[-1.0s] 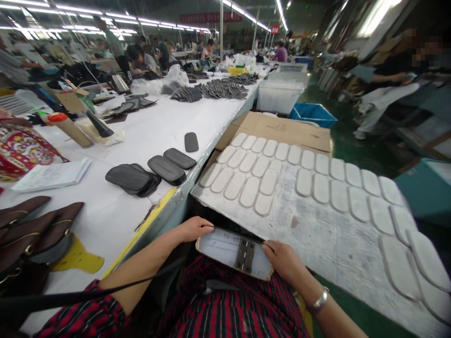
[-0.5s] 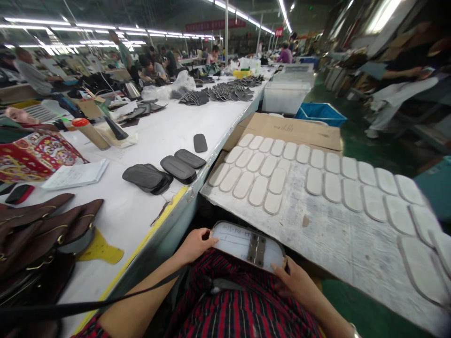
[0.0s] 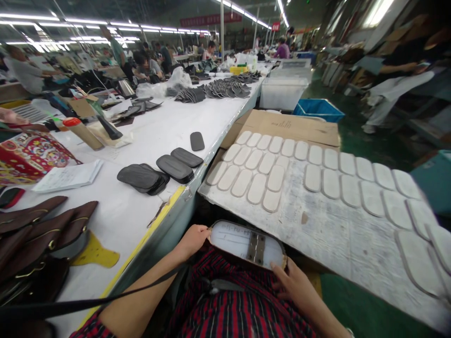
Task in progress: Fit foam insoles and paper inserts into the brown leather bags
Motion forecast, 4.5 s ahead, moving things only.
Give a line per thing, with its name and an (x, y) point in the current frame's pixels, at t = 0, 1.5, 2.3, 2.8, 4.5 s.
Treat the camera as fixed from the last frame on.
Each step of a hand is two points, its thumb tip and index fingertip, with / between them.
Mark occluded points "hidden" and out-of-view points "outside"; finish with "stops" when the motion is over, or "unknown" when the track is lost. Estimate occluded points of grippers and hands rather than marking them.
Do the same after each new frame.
left hand: (211, 232)/(208, 240) (211, 230)/(208, 241) (206, 233)/(207, 235) (212, 231)/(205, 239) (224, 226)/(227, 227)
right hand: (273, 262)/(273, 258) (283, 252)/(278, 262) (277, 257)/(282, 270) (280, 252)/(282, 271) (273, 241)/(272, 247)

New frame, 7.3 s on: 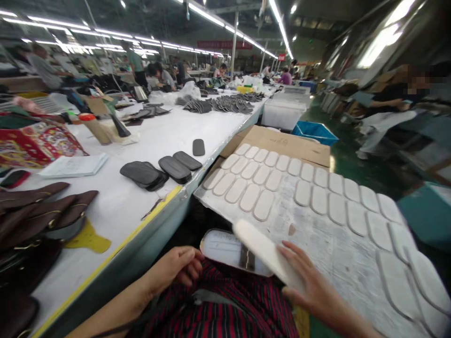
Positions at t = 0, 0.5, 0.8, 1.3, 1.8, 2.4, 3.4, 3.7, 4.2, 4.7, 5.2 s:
white oval foam insole: (266, 253) (236, 251) (234, 248) (230, 247) (231, 245) (239, 248) (244, 244) (244, 243) (243, 246) (238, 244) (240, 243)
left hand: (194, 249)/(203, 258) (212, 257)/(214, 240) (213, 258)/(215, 238) (209, 244)/(209, 244) (211, 248)/(210, 233) (237, 293)/(259, 258) (242, 288)/(260, 255) (243, 292)/(260, 256) (239, 296)/(261, 261) (241, 278)/(259, 259) (236, 298)/(259, 258)
right hand: (278, 294)/(275, 251) (254, 274)/(246, 244) (255, 269)/(246, 241) (249, 272)/(242, 243) (249, 275)/(241, 242) (279, 229)/(273, 218) (274, 255)/(272, 266) (276, 256)/(272, 264) (280, 258)/(273, 269) (269, 258)/(275, 270) (274, 260)/(269, 269)

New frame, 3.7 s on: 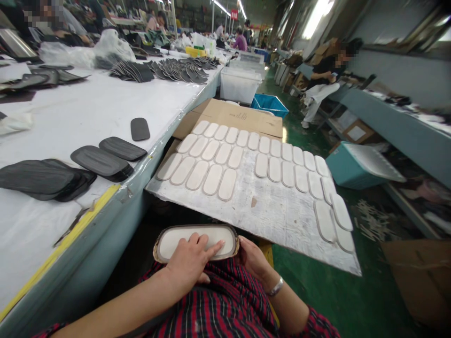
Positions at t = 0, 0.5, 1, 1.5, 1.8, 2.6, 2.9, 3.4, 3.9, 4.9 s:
left hand: (208, 285)/(223, 242) (205, 290)/(225, 247) (205, 271)/(222, 245) (202, 293)/(222, 244) (201, 291)/(219, 242) (165, 251)/(169, 233) (151, 242)/(159, 240) (161, 243)/(157, 242) (208, 247)/(216, 221) (174, 247)/(187, 230)
right hand: (239, 237)/(236, 245) (242, 238)/(237, 250) (232, 241)/(239, 250) (236, 242)/(233, 250) (229, 238)/(232, 249) (228, 241)/(234, 252) (228, 241)/(234, 252) (229, 240)/(236, 251) (226, 248)/(222, 225) (189, 226)/(182, 230)

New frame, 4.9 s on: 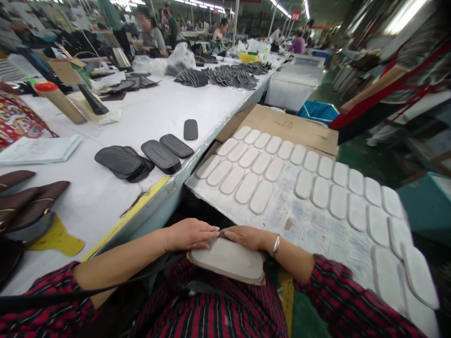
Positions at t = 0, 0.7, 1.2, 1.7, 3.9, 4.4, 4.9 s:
brown leather bag on an oval form: (227, 259) (228, 260) (226, 257) (226, 255) (224, 281) (228, 257) (226, 255)
white oval foam insole: (228, 257) (229, 259) (226, 255) (226, 252) (224, 276) (228, 255) (226, 253)
yellow plastic forked tool: (59, 239) (59, 239) (59, 239) (59, 239) (103, 243) (316, 267) (283, 280)
left hand: (208, 250)/(221, 237) (208, 271)/(220, 244) (225, 293)/(231, 278) (233, 275)/(231, 275) (108, 271)/(117, 261) (255, 302)/(261, 235) (245, 296)/(253, 244)
right hand: (225, 235)/(216, 236) (230, 247)/(226, 236) (252, 292)/(253, 294) (251, 279)/(254, 284) (275, 245)/(263, 245) (304, 257)/(297, 252) (277, 258)/(280, 267)

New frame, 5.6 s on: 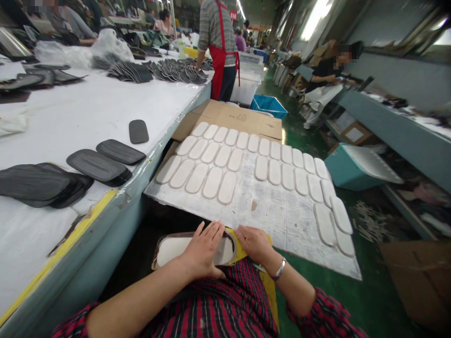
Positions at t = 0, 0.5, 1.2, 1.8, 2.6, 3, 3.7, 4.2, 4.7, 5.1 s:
brown leather bag on an oval form: (195, 252) (197, 252) (193, 251) (193, 251) (191, 262) (188, 264) (191, 262) (194, 264) (190, 262) (187, 270)
white oval foam insole: (195, 250) (195, 250) (193, 249) (193, 249) (190, 260) (188, 261) (190, 260) (193, 263) (190, 260) (187, 266)
yellow plastic forked tool: (240, 246) (250, 252) (241, 258) (241, 257) (231, 268) (219, 240) (174, 227) (190, 235) (203, 321) (164, 323)
left hand: (223, 279)/(224, 227) (222, 275)/(224, 228) (228, 281)/(228, 223) (222, 279)/(228, 221) (212, 287)/(214, 234) (150, 288)/(155, 236) (139, 242)/(170, 237) (162, 249)/(172, 235) (167, 244)/(178, 236) (148, 255)/(158, 252)
right hand: (236, 230)/(241, 239) (246, 234)/(249, 244) (239, 243)/(240, 249) (240, 242)/(241, 251) (234, 255)/(236, 259) (211, 228)/(219, 232) (154, 235)/(169, 229) (167, 239)/(182, 237) (203, 287)/(199, 283) (168, 292)/(173, 292)

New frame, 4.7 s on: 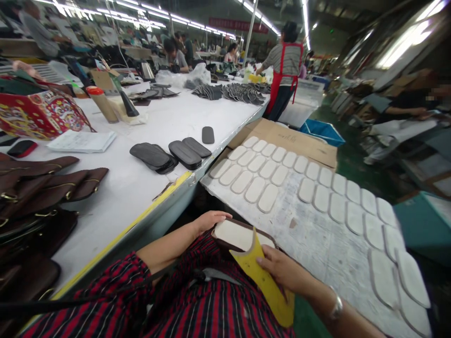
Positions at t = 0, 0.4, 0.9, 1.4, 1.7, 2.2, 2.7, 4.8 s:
brown leather bag on an oval form: (244, 238) (242, 243) (237, 237) (243, 243) (241, 244) (242, 240) (245, 241) (232, 228)
white oval foam insole: (244, 237) (242, 240) (235, 234) (243, 239) (242, 240) (242, 238) (245, 239) (232, 228)
yellow plastic forked tool: (262, 275) (228, 266) (228, 230) (242, 252) (244, 252) (209, 259) (205, 259) (134, 209)
left hand: (228, 219)/(232, 217) (215, 221)/(216, 224) (214, 232)/(207, 237) (203, 211)/(204, 227) (204, 219)/(216, 215) (202, 207)/(223, 210) (218, 203)/(233, 215) (144, 186)/(133, 179)
right hand: (259, 256)/(252, 255) (227, 251)/(229, 254) (232, 239)/(230, 230) (236, 244)/(236, 246) (241, 251)/(242, 255) (208, 246)/(209, 249) (209, 245)/(206, 249) unknown

